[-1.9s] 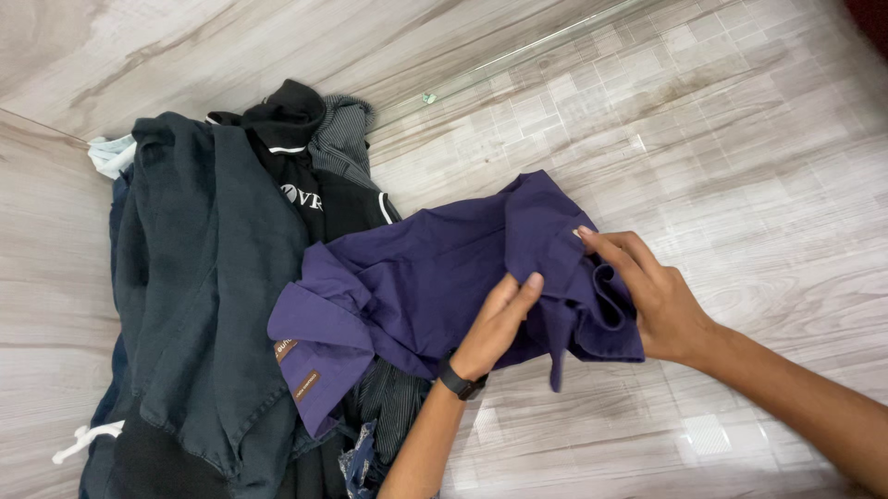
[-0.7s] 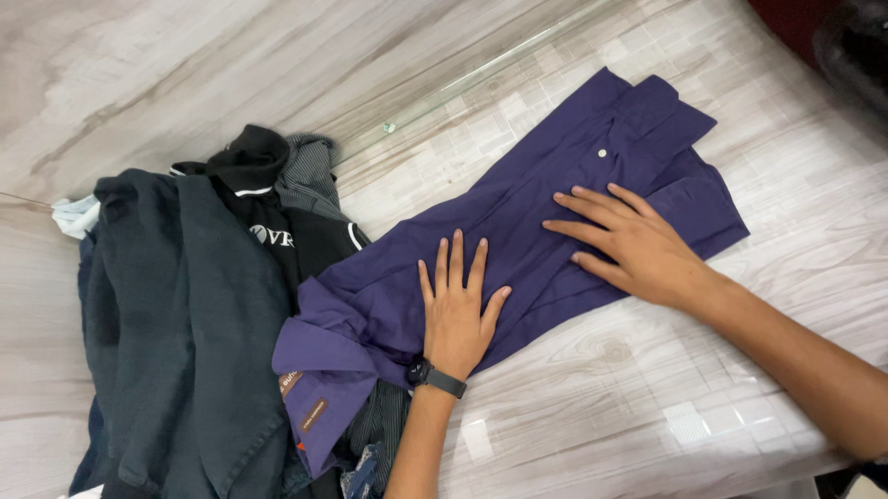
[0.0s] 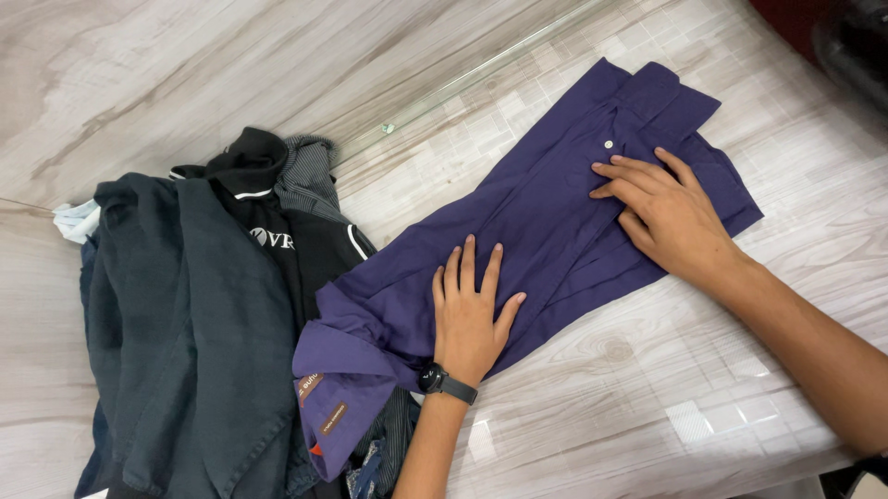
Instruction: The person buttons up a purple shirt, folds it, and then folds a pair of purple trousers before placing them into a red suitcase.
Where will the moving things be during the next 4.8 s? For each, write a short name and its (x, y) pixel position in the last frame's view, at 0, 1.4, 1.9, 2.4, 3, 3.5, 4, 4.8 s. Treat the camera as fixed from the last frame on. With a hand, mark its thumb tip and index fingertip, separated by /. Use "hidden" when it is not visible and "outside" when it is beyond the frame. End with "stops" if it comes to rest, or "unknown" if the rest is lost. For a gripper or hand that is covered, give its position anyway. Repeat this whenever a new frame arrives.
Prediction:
left hand: (523, 293)/(496, 245) (513, 286)/(497, 243) (511, 285)/(499, 243) (511, 285)/(498, 244) (519, 286)/(499, 239) (495, 292)/(501, 258) (498, 299)/(495, 268) (497, 295)/(494, 269)
right hand: (620, 213)/(599, 197) (609, 208)/(599, 197) (612, 213)/(614, 222) (593, 235)/(572, 249) (612, 204)/(584, 208) (580, 265)/(569, 204) (577, 267)/(563, 219) (574, 267)/(559, 221)

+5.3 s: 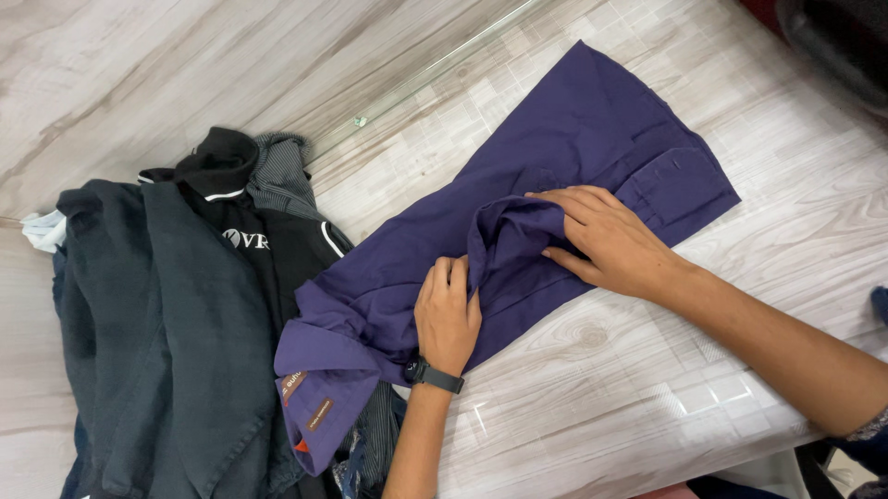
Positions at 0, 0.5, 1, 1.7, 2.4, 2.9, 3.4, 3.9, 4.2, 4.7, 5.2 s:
purple button-up shirt: (506, 233) (506, 233) (505, 234) (547, 279) (553, 284) (552, 283) (543, 287) (544, 284) (541, 283) (549, 280) (553, 272)
left hand: (471, 287)/(466, 259) (473, 290)/(467, 261) (473, 291)/(467, 261) (539, 315)/(506, 295) (540, 326)/(495, 283) (475, 304)/(450, 280) (357, 273)/(353, 276) (360, 276)/(306, 254) (433, 277)/(428, 266) (463, 287)/(452, 256) (470, 282)/(421, 243)
right hand: (545, 255)/(531, 210) (545, 257)/(531, 210) (546, 254)/(542, 223) (560, 231)/(572, 240) (605, 180)/(586, 198) (664, 127)/(628, 134) (623, 164)/(646, 211) (596, 179)/(593, 118) (548, 289)/(539, 271) (617, 176)/(638, 104) (578, 209)/(594, 155)

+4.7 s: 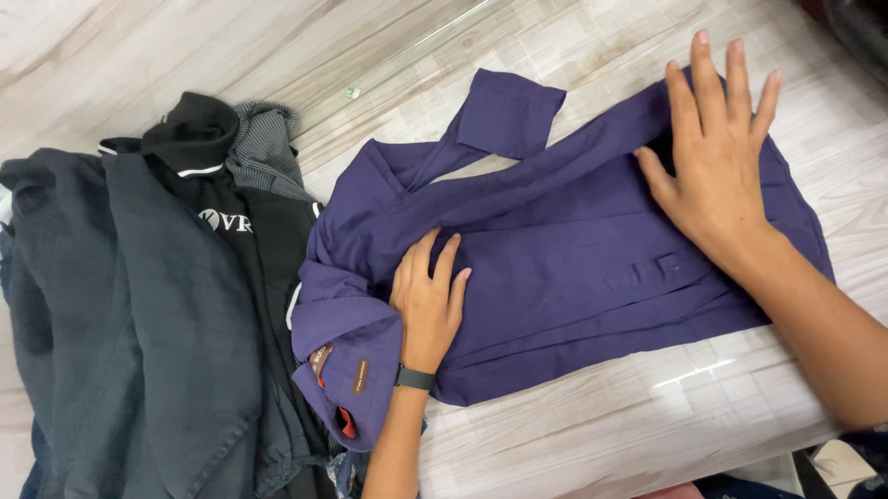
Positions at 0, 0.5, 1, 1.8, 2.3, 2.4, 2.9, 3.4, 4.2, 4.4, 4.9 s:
purple button-up shirt: (562, 263) (563, 254) (565, 253) (566, 209) (567, 207) (567, 207) (569, 208) (559, 206) (605, 247) (565, 239) (514, 232)
left hand: (465, 269)/(455, 235) (472, 262)/(418, 219) (474, 263)/(426, 223) (443, 257)/(443, 232) (459, 262)/(439, 229) (460, 261)/(441, 228) (463, 260)/(440, 225) (470, 298)/(450, 255) (533, 304)/(536, 268) (465, 273)/(458, 242) (420, 252)/(407, 229)
right hand: (642, 152)/(677, 70) (595, 187)/(616, 128) (557, 270)/(559, 259) (660, 141)/(669, 144) (640, 158)/(657, 155) (616, 185)/(639, 156) (584, 248)/(587, 233) (719, 132)/(733, 129) (705, 149)/(662, 121) (661, 176)/(599, 176) (582, 291)/(551, 271)

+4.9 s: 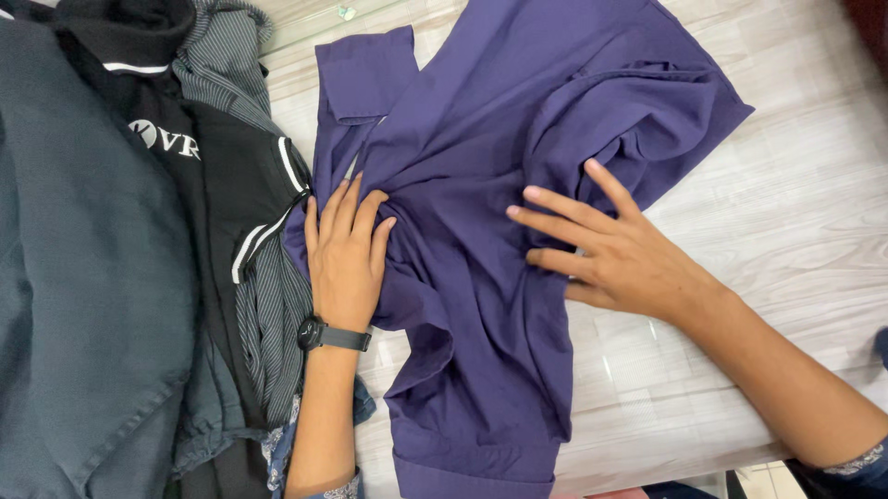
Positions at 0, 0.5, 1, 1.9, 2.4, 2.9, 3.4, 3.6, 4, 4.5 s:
purple button-up shirt: (499, 215) (581, 204) (568, 189) (540, 256) (502, 190) (491, 166) (519, 180) (548, 191) (566, 204) (574, 208)
left hand: (390, 220)/(378, 192) (500, 311)/(487, 217) (454, 256)/(462, 229) (421, 263)/(415, 282) (281, 212)/(330, 173) (342, 213)/(315, 174) (443, 245)/(404, 194) (469, 256)/(433, 199) (506, 284)/(474, 214) (485, 273)/(479, 218)
right hand: (561, 289)/(533, 263) (675, 138)/(659, 116) (675, 152)/(655, 130) (638, 213)/(622, 213) (785, 59)/(692, 45) (658, 135)/(677, 105) (607, 216)/(624, 213) (600, 216)/(611, 200) (606, 219)/(642, 211) (620, 219)/(618, 222)

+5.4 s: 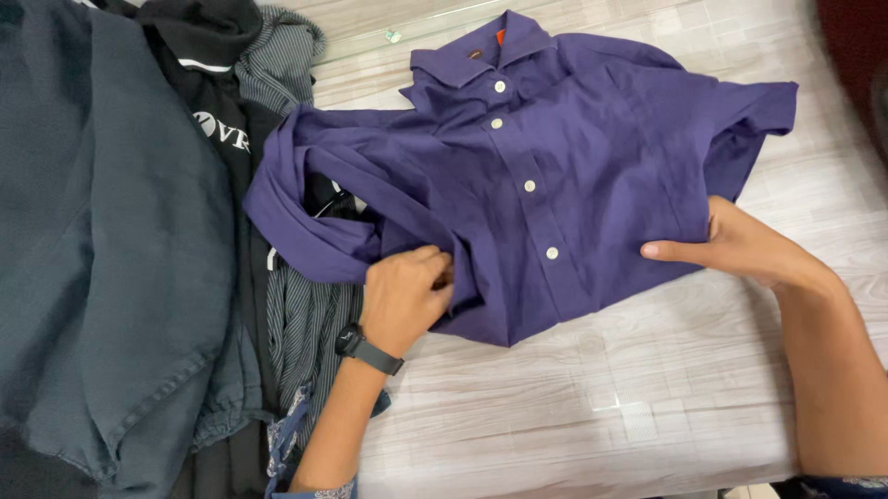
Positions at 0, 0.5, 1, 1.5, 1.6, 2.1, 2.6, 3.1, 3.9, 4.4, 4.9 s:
purple button-up shirt: (520, 187) (538, 200) (557, 234) (542, 240) (542, 240) (539, 270) (545, 275) (556, 269) (591, 325) (581, 314) (575, 301)
left hand: (459, 271)/(444, 271) (433, 270)/(464, 248) (388, 368)/(399, 368) (511, 303)/(510, 234) (511, 296)/(510, 252) (507, 353)/(501, 349) (511, 350)/(504, 344) (499, 280)/(460, 203) (506, 372)/(481, 288) (518, 180)/(513, 166) (527, 186)/(506, 170)
right hand: (652, 249)/(643, 220) (754, 220)/(672, 181) outside/(862, 152) (589, 246)/(593, 189) (585, 246)/(591, 205) (597, 227)/(621, 213) (571, 133)/(623, 117) (494, 155)/(516, 99) (582, 278)/(622, 204) (539, 183)/(543, 177) (534, 190)/(537, 168)

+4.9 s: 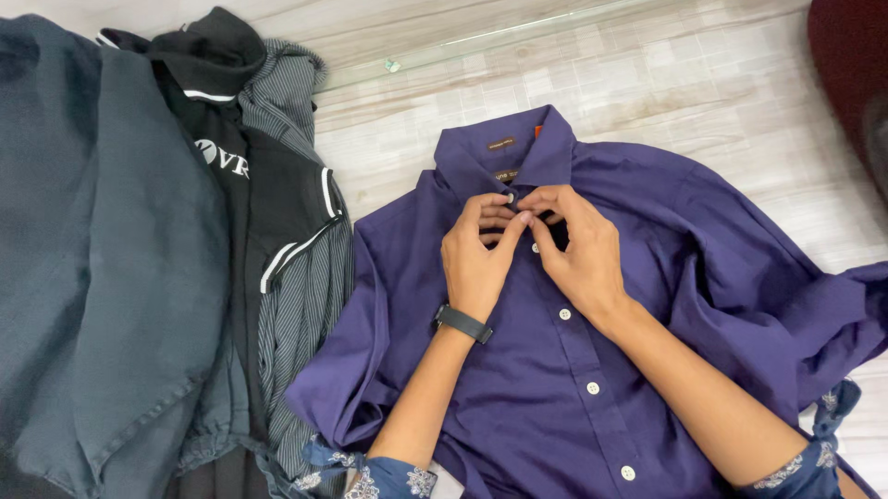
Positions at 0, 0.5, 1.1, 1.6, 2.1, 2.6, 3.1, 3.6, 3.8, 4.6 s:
purple button-up shirt: (572, 330) (573, 324) (579, 335) (580, 340) (577, 335) (572, 327) (572, 331) (578, 339) (578, 344) (590, 330)
left hand: (526, 215)/(506, 199) (513, 212)/(504, 204) (515, 213)/(515, 207) (507, 215)/(506, 215) (516, 221)/(510, 214) (523, 220)/(518, 209) (527, 227)/(520, 212) (512, 221)/(508, 220) (497, 211)/(492, 213) (492, 228)/(482, 187)
right hand: (532, 219)/(535, 198) (532, 218)/(543, 198) (529, 223)/(531, 195) (528, 220)/(539, 209) (529, 227)/(539, 205) (532, 229)/(539, 208) (530, 233)/(537, 217) (525, 238)/(532, 221) (523, 245)/(529, 234) (563, 224)/(571, 195)

